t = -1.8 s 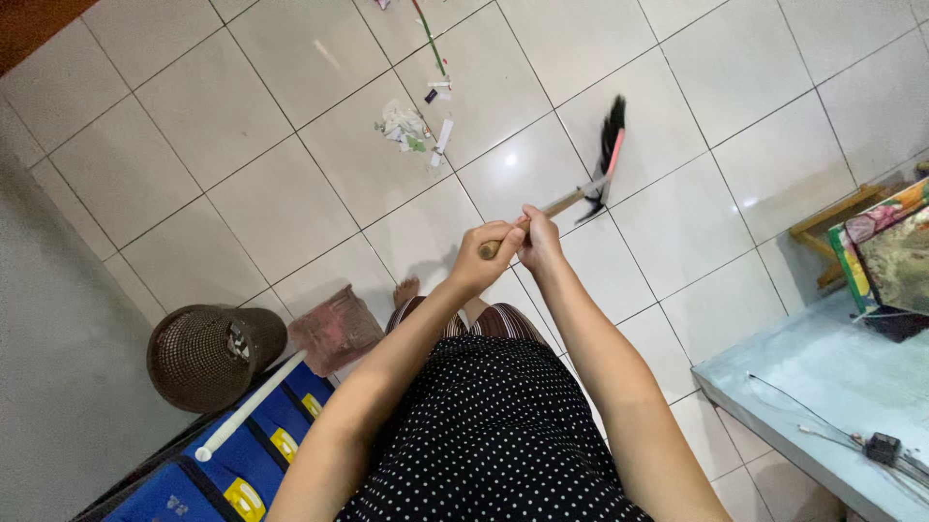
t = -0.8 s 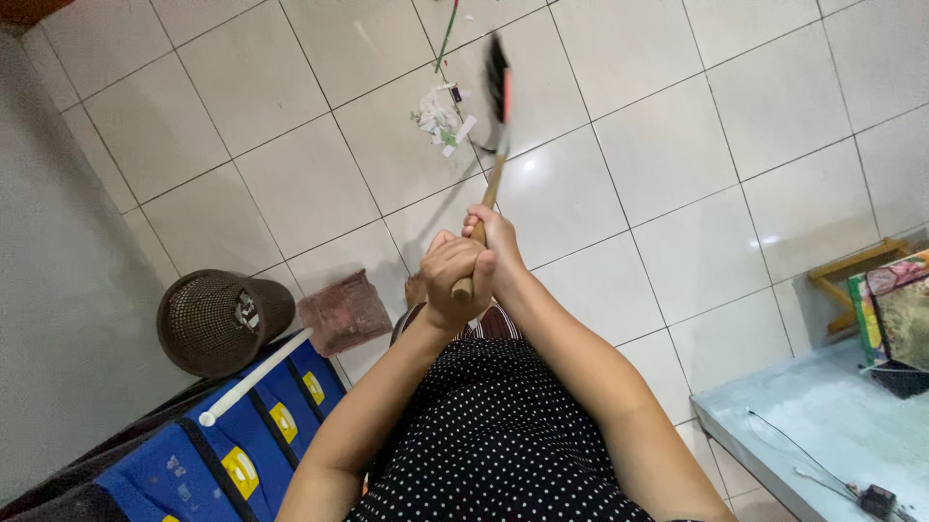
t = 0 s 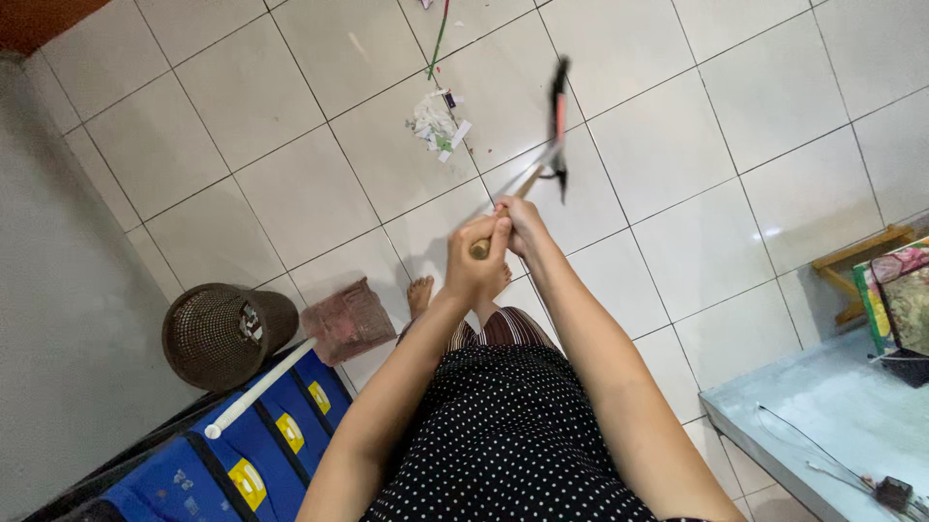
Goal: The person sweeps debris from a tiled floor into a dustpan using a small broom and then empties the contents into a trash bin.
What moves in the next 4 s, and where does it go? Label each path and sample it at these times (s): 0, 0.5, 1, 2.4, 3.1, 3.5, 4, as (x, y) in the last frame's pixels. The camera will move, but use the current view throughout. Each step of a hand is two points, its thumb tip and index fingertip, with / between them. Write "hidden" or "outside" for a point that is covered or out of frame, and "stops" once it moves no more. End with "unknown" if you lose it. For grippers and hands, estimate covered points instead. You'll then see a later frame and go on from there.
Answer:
broom with wooden handle and black bristles: (546, 157) (513, 166) (597, 237) (546, 293) (469, 225) (513, 246) (639, 277)
left hand: (504, 221)/(500, 238) (502, 272)/(491, 290) (506, 275)/(505, 284) (452, 318)/(447, 323) (431, 289)/(412, 296) (453, 313)/(436, 317) (578, 308)/(566, 304)
right hand: (497, 201)/(502, 206) (481, 222)/(485, 231) (527, 246)/(524, 253) (488, 279)/(482, 284) (436, 232)/(435, 245) (472, 245)/(465, 257) (574, 268)/(571, 271)

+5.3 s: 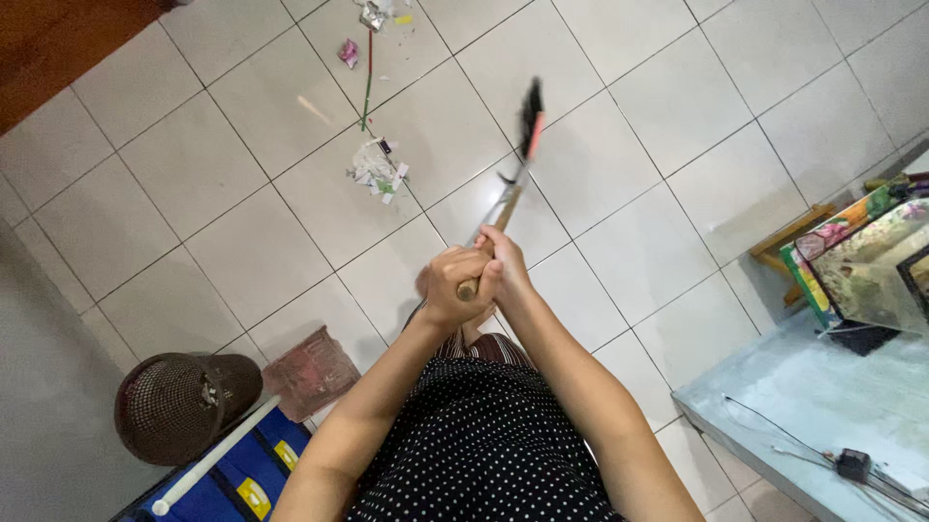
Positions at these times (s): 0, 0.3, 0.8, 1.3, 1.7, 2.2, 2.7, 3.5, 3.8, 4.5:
broom with wooden handle and black bristles: (518, 181) (577, 194) (569, 137) (483, 52) (397, 47) (483, 40) (524, 95) (414, 60) (489, 28) outside
left hand: (496, 262)/(487, 279) (517, 226)/(513, 236) (507, 159)/(505, 167) (448, 102)/(446, 116) (400, 86)/(399, 97) (462, 95)/(467, 116) (480, 111)/(480, 127) (441, 89)/(425, 114) (465, 67)/(456, 87) outside
right hand: (483, 226)/(484, 237) (522, 210)/(519, 219) (510, 174)/(513, 177) (454, 134)/(457, 137) (401, 131)/(406, 134) (464, 112)/(469, 123) (487, 142)/(483, 149) (418, 120)/(433, 130) (465, 91)/(466, 102) (492, 50)/(497, 50)

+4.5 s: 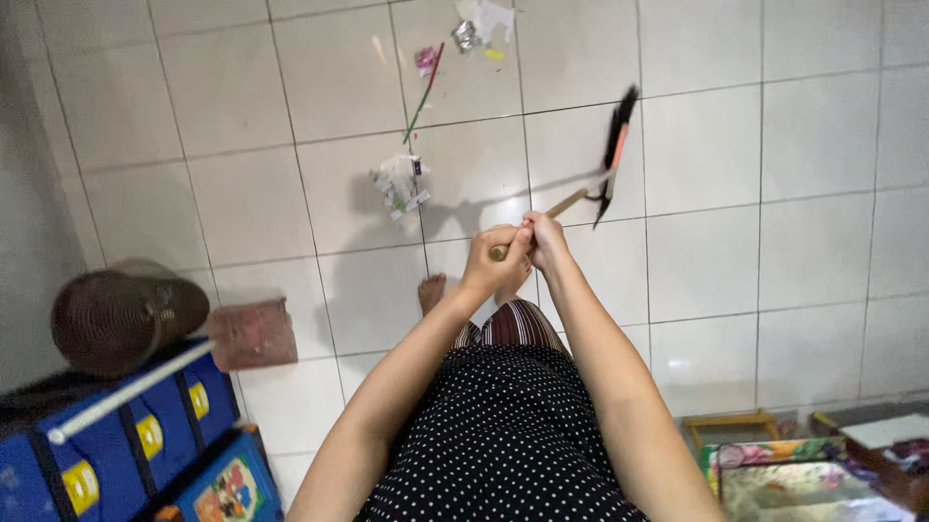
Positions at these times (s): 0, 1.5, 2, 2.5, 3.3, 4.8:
broom with wooden handle and black bristles: (592, 187) (602, 176) (523, 153) (589, 145) (685, 131) outside
left hand: (527, 230)/(525, 240) (551, 234)/(545, 243) (518, 221)/(511, 234) (593, 255)/(582, 270) (634, 156)/(628, 163) (526, 78)/(521, 100)
right hand: (526, 214)/(529, 220) (544, 207)/(544, 214) (481, 200)/(487, 207) (538, 209)/(543, 221) (605, 161)/(602, 170) (506, 77)/(507, 88)

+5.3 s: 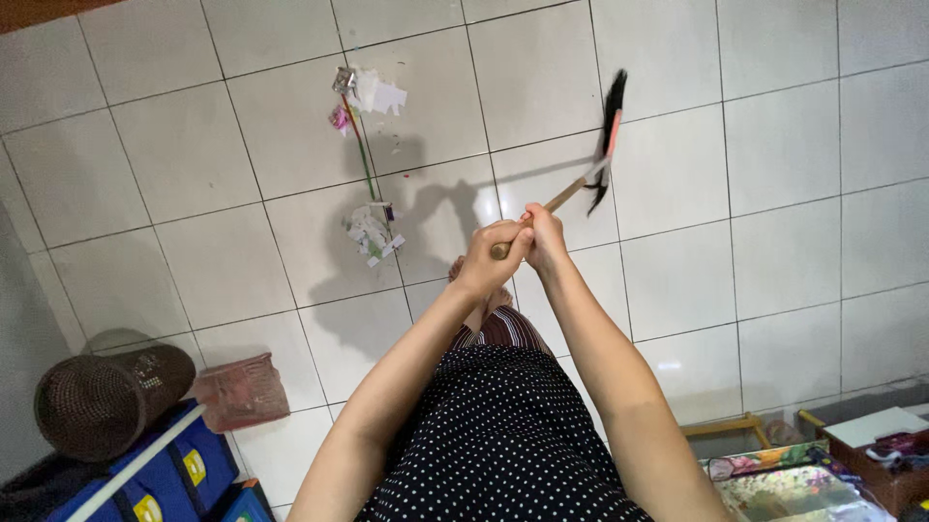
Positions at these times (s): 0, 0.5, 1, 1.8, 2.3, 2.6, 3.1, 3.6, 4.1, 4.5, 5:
broom with wooden handle and black bristles: (591, 174) (484, 134) (565, 154) (425, 157) (542, 198) (516, 194) (431, 156) (554, 69) outside outside outside
left hand: (530, 232)/(527, 236) (498, 235)/(487, 252) (508, 239)/(503, 249) (451, 271)/(446, 290) (476, 248)/(480, 261) (456, 248)/(464, 266) (450, 254)/(442, 272) (486, 164)/(486, 172) (538, 32)/(536, 42) outside/(456, 6) outside
right hand: (529, 204)/(528, 214) (462, 193)/(467, 204) (507, 201)/(508, 211) (430, 214)/(440, 229) (492, 214)/(494, 222) (468, 216)/(466, 223) (433, 198)/(440, 208) (497, 130)/(498, 138) (528, 59)/(532, 60) (448, 51)/(452, 50) (425, 25)/(440, 28)

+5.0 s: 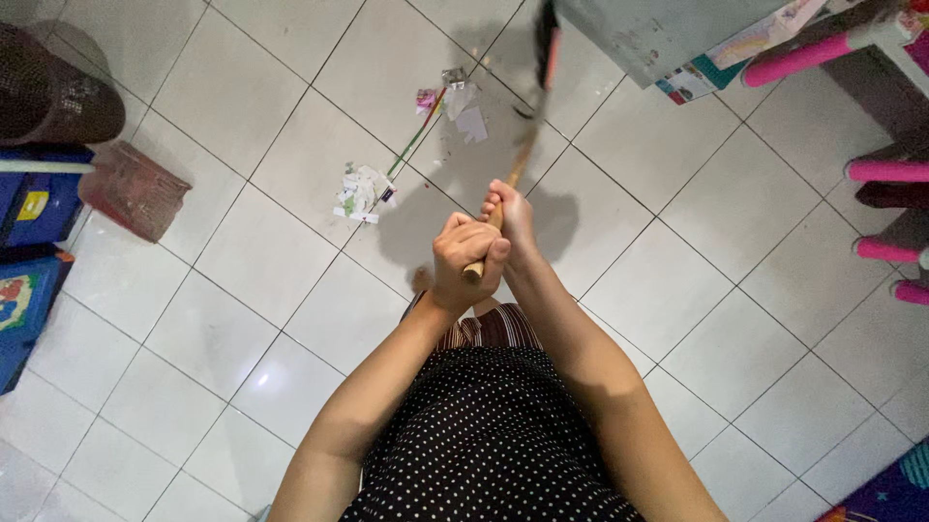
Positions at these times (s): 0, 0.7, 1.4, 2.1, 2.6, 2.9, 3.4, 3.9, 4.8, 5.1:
broom with wooden handle and black bristles: (533, 123) (545, 151) (525, 189) (492, 206) (522, 152) (508, 173) (375, 307) (368, 372) (369, 220) (400, 176)
pile of white and green paper scraps: (363, 193) (363, 193) (363, 193) (363, 193) (363, 193) (363, 193) (363, 193) (363, 193) (362, 179) (390, 129)
left hand: (506, 236)/(498, 252) (485, 211)/(482, 226) (464, 273)/(459, 286) (446, 251)/(442, 270) (551, 281)/(546, 233) (427, 324)/(401, 258) (361, 435)/(329, 406) (367, 503)/(342, 475) (393, 408)/(364, 392) (408, 388)/(378, 373)
right hand: (494, 182)/(498, 197) (500, 188)/(502, 195) (487, 205)/(486, 217) (464, 209)/(453, 222) (516, 165)/(521, 172) (509, 194)/(510, 206) (431, 311)/(428, 327) (389, 337)/(393, 355) (399, 159)/(397, 171) (420, 122)/(416, 141)

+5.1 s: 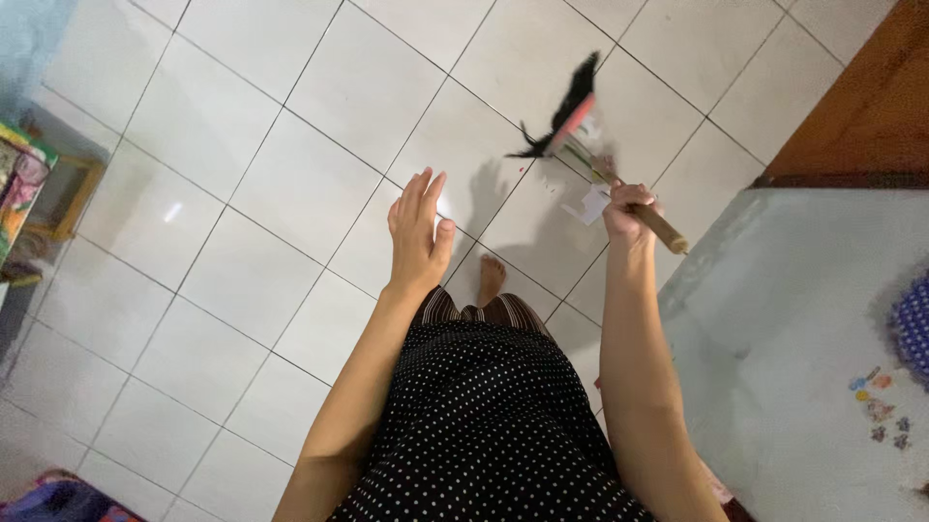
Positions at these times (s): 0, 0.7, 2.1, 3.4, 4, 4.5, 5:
broom with wooden handle and black bristles: (584, 164) (447, 141) (497, 188) (502, 236) (350, 281) (437, 289) (466, 249)
green and red stick: (585, 157) (616, 188) stops
left hand: (450, 218)/(441, 174) (395, 241)/(378, 198) (432, 298)/(411, 253) (348, 368)/(326, 327) (295, 413)/(274, 373) (306, 401)/(291, 358) (282, 434)/(263, 390)
right hand: (638, 184)/(619, 180) (494, 185)/(479, 184) (547, 232)/(542, 232) (506, 255)/(512, 261) (412, 280)/(396, 280) (501, 302)/(482, 300) (469, 267)/(471, 275)

